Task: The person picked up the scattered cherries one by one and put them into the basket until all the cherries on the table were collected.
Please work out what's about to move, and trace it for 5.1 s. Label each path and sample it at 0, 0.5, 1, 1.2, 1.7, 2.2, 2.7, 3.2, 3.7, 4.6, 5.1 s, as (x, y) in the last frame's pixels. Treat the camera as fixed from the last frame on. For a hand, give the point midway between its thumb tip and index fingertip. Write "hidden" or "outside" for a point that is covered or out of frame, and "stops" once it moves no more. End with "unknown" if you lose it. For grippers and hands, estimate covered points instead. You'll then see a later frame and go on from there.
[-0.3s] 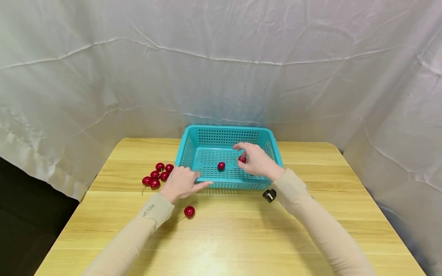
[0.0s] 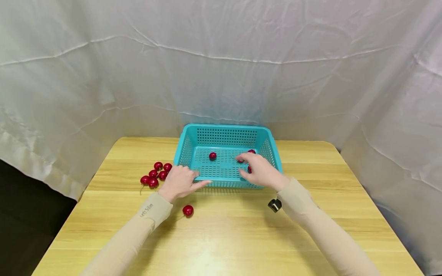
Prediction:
left hand: (201, 184) (201, 183) (201, 183) (201, 183) (204, 184) (185, 164) (177, 162) (163, 168) (145, 183) stops
right hand: (238, 166) (246, 181) (253, 187) (253, 186) (254, 186) (261, 168) (277, 165) (267, 164) (231, 179) (216, 185) (216, 185)

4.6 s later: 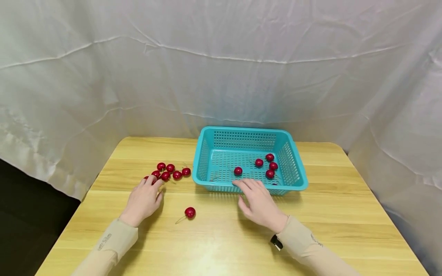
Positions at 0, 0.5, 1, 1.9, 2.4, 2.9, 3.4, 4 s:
red cherry: hidden hidden (158, 183) (160, 186) (165, 181) (179, 164) (210, 157) (229, 162)
left hand: (164, 187) (165, 186) (165, 190) (164, 190) (170, 181) (185, 165) (214, 157) (234, 163)
right hand: (237, 189) (237, 190) (235, 189) (229, 185) (232, 186) (236, 185) (270, 185) (272, 190)

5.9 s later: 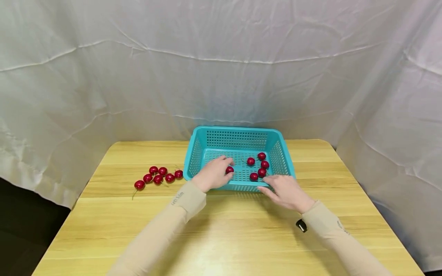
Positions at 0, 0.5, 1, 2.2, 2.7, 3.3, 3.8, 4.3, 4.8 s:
red cherry: (184, 217) (184, 217) (184, 217) (184, 217) (185, 218) (183, 219) (174, 213) (171, 211) (166, 210)
left hand: (235, 170) (220, 170) (197, 173) (191, 214) (186, 221) (183, 221) (174, 216) (168, 215) (164, 214)

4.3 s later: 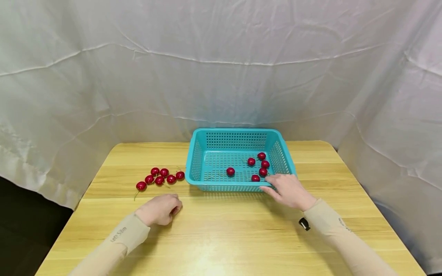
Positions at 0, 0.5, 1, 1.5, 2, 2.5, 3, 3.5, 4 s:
red cherry: (173, 211) (167, 209) (166, 200) (168, 184) (176, 170) (196, 166) (213, 167) (224, 165) (231, 152)
left hand: (170, 214) (165, 213) (166, 202) (169, 189) (180, 175) (201, 169) (219, 170) (230, 169) (235, 156)

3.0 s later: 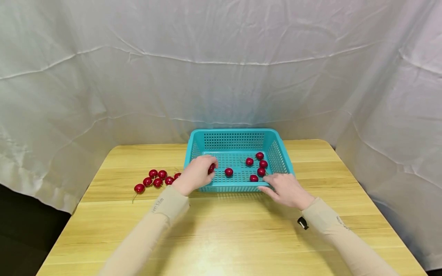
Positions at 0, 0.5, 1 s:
red cherry: (211, 168) (222, 166) (229, 152)
left hand: (217, 171) (228, 169) (233, 157)

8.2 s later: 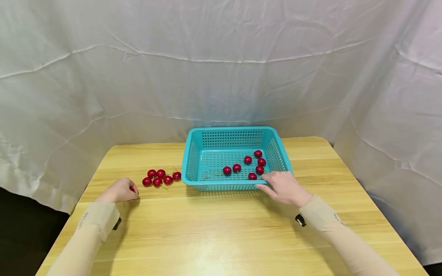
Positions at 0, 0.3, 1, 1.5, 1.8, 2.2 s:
red cherry: (132, 189) (134, 181) (150, 161) (168, 146) (182, 139) (202, 135)
left hand: (136, 196) (139, 190) (154, 169) (173, 153) (184, 146) (205, 142)

